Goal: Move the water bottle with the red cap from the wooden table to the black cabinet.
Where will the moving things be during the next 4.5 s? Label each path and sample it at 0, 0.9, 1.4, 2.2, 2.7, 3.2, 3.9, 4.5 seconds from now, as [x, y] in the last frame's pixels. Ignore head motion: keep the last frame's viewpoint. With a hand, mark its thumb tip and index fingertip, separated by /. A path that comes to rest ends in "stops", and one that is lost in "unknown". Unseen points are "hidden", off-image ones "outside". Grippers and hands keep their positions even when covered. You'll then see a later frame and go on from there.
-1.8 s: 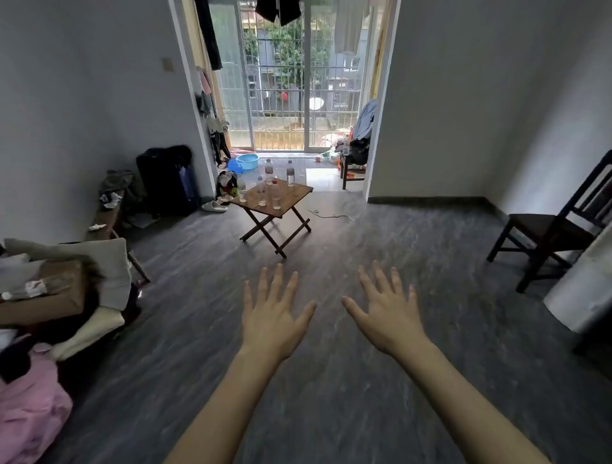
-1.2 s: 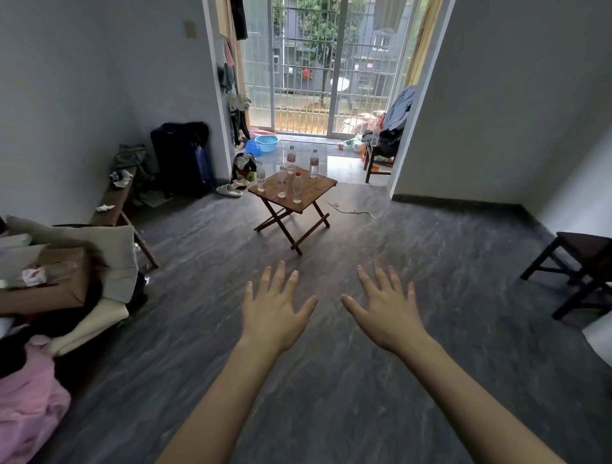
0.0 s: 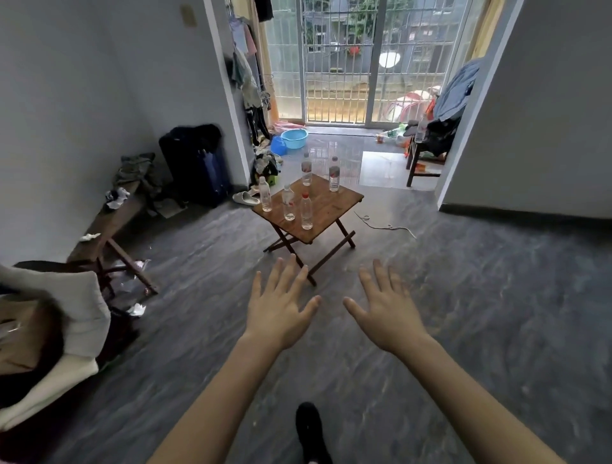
clear water bottle with red cap: [306, 211] [306, 211] [306, 211] [306, 211] [310, 205] [335, 160] [404, 61] [432, 50]
left hand: [317, 293]/[305, 260] [304, 185]/[294, 174] [318, 165]/[309, 151] [312, 209]/[300, 196] [316, 205]/[310, 197] [339, 160]/[337, 152] [407, 58]/[409, 48] [431, 50]/[445, 39]
right hand: [346, 296]/[363, 262] [325, 193]/[333, 181] [335, 160]/[340, 152] [317, 207]/[321, 201] [316, 211]/[321, 210] [348, 182]/[337, 188] [419, 101]/[398, 110] [448, 95]/[420, 98]

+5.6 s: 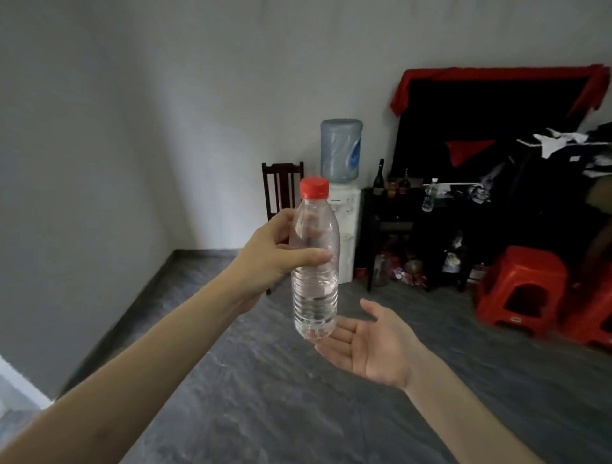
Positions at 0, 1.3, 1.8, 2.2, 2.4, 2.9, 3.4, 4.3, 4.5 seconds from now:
clear water bottle with red cap: [315, 260] [312, 195] [334, 174] [382, 158] [403, 151] [417, 148] [413, 140] [404, 156] [401, 166]
left hand: [329, 260]/[317, 224] [318, 188]/[313, 173] [339, 164]/[337, 154] [389, 137]/[386, 138] [408, 136]/[409, 132] [421, 137]/[422, 132] [416, 129]/[415, 125] [410, 147]/[406, 144] [407, 157]/[403, 153]
right hand: [356, 299]/[317, 327] [334, 221]/[311, 240] [353, 198]/[332, 212] [397, 180]/[377, 192] [419, 173]/[399, 182] [429, 167]/[413, 175] [426, 152]/[413, 162] [414, 167]/[407, 173] [409, 176]/[403, 183]

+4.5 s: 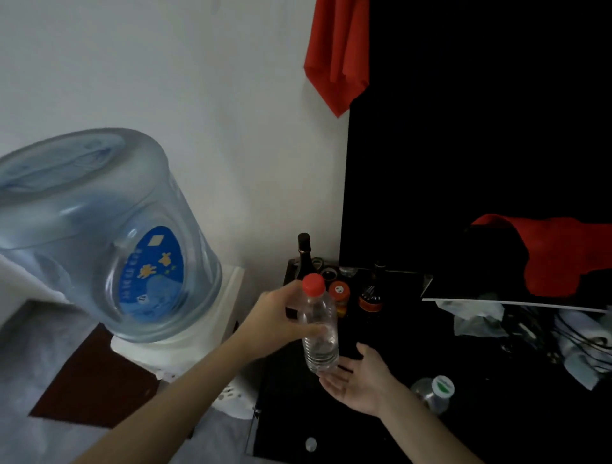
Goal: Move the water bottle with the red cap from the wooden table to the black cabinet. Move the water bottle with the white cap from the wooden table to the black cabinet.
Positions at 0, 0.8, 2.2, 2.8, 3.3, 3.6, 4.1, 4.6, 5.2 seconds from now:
clear water bottle with red cap: [318, 325] [334, 324] [336, 321] [336, 321] [336, 321] hidden hidden hidden hidden
left hand: [327, 330]/[321, 295] [339, 328]/[336, 301] [302, 314]/[288, 271] outside/[154, 422] unknown
right hand: [355, 345]/[329, 362] [343, 345]/[339, 348] [331, 310]/[343, 281] outside/[249, 384] outside unknown

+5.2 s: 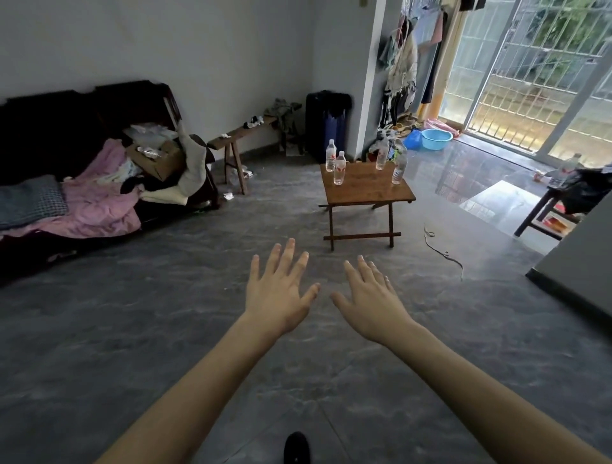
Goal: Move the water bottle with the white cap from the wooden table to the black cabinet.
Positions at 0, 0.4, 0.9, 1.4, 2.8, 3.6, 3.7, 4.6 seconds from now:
left hand: [318, 279]/[305, 246] [296, 201]/[287, 180] [305, 163]/[297, 148] [310, 131]/[299, 120] [278, 90]/[274, 84] [325, 83]/[332, 78] [328, 84]/[336, 79] [328, 133]/[345, 129]
right hand: [332, 289]/[346, 258] [313, 211]/[326, 190] [321, 167]/[330, 154] [321, 135]/[324, 125] [289, 94]/[293, 88] [335, 90]/[346, 90] [339, 91]/[350, 92] [339, 129]/[351, 133]

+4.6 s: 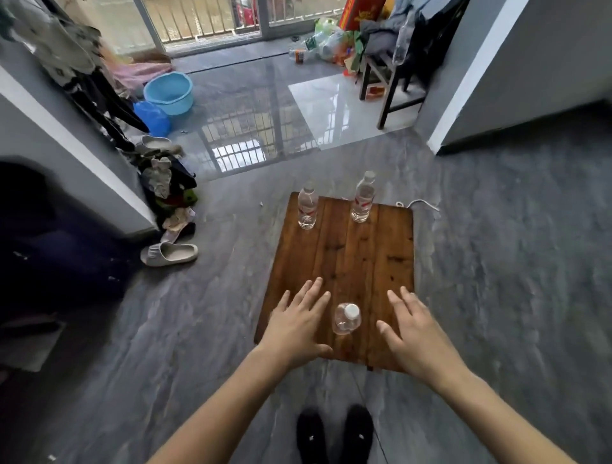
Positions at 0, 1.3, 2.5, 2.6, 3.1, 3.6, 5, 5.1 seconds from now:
clear water bottle with white cap: [346, 319] [388, 285] outside outside hidden hidden hidden hidden
left hand: [333, 346]/[329, 285] [396, 306]/[386, 265] outside outside unknown
right hand: [380, 318]/[391, 286] [390, 325]/[388, 299] outside outside outside unknown

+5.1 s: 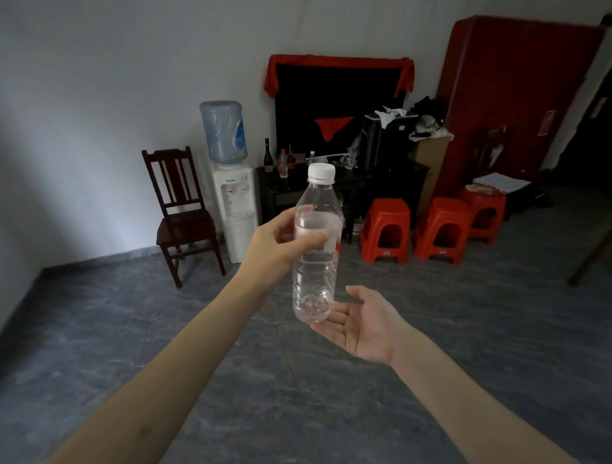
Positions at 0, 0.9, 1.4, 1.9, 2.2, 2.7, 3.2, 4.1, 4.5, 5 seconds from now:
clear water bottle with white cap: [317, 243] [358, 164] [346, 148] [328, 131] [324, 133] [323, 121] [302, 123] [296, 117] [301, 120] [300, 150]
left hand: [325, 237]/[316, 214] [363, 159]/[355, 149] [351, 148]/[344, 138] [333, 129]/[325, 124] [328, 132]/[322, 126] [326, 118]/[319, 115] [305, 120]/[299, 119] [296, 117]/[294, 112] [301, 121]/[298, 117] [302, 150]/[297, 148]
right hand: [342, 289]/[310, 312] [367, 200]/[348, 211] [353, 178]/[338, 188] [341, 156]/[328, 167] [337, 154]/[324, 164] [332, 140]/[322, 149] [309, 142]/[302, 149] [304, 132]/[298, 138] [308, 134]/[304, 139] [307, 162]/[303, 165]

